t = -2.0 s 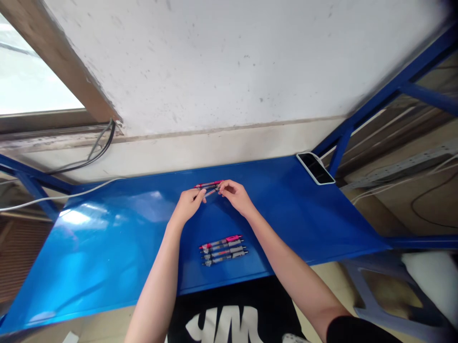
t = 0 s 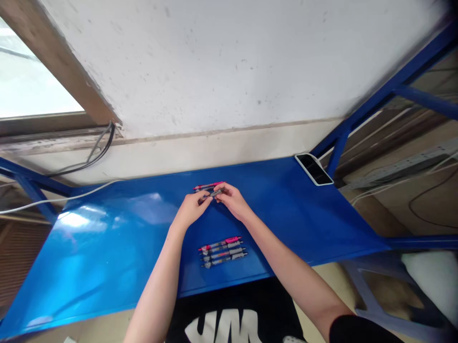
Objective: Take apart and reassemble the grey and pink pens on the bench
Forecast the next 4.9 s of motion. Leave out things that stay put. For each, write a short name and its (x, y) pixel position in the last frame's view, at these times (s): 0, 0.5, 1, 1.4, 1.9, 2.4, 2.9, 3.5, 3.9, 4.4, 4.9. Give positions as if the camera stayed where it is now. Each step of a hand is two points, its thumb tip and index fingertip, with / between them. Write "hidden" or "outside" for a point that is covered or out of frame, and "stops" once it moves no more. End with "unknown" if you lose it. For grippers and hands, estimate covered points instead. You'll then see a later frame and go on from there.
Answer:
right hand: (215, 196)/(215, 190) (215, 194)/(216, 190) (228, 179)/(228, 181) (227, 180)/(227, 182) (225, 181)/(227, 184) (223, 182)/(225, 185) (226, 180)/(227, 183) (231, 176)/(233, 180) stops

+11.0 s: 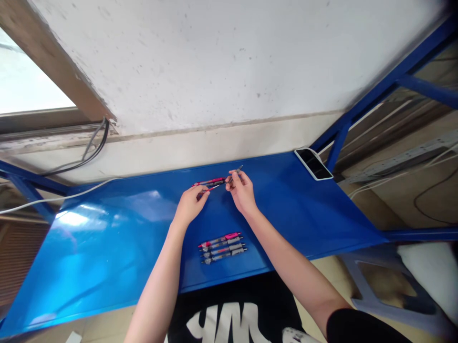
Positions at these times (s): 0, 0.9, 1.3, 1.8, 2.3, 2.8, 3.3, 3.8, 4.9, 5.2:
right hand: (233, 172)/(230, 173) (232, 173)/(230, 173) (231, 174)/(228, 174) (231, 173)/(227, 175) (223, 179)/(220, 179) (214, 187)/(212, 186) (215, 185)/(213, 185) (215, 186)/(212, 185) (220, 182)/(217, 182) (219, 182)/(216, 183)

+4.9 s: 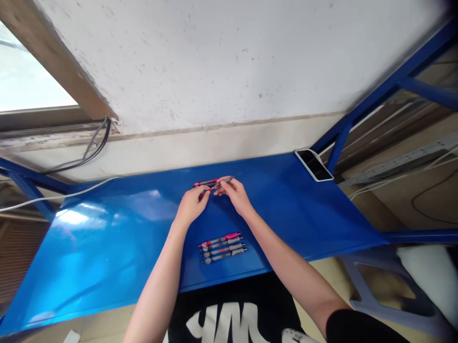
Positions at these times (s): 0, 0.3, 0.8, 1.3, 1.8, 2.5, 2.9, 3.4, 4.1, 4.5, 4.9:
right hand: (221, 181)/(218, 182) (220, 181)/(217, 182) (221, 182)/(218, 182) (224, 179)/(225, 178) stops

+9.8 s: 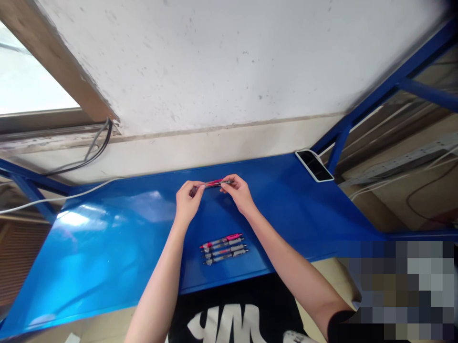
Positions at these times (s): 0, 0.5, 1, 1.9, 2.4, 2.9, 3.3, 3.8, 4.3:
left hand: (203, 186)/(205, 185) (206, 188)/(205, 183) (204, 189)/(204, 185) (206, 191)/(208, 188) (207, 193)/(207, 190) stops
right hand: (220, 183)/(224, 181) (219, 185)/(220, 183) (229, 179)/(227, 178) (227, 180)/(225, 180) (217, 187)/(218, 186) (220, 185)/(220, 182) (220, 186)/(220, 183) (220, 187)/(220, 188) (218, 189)/(219, 192)

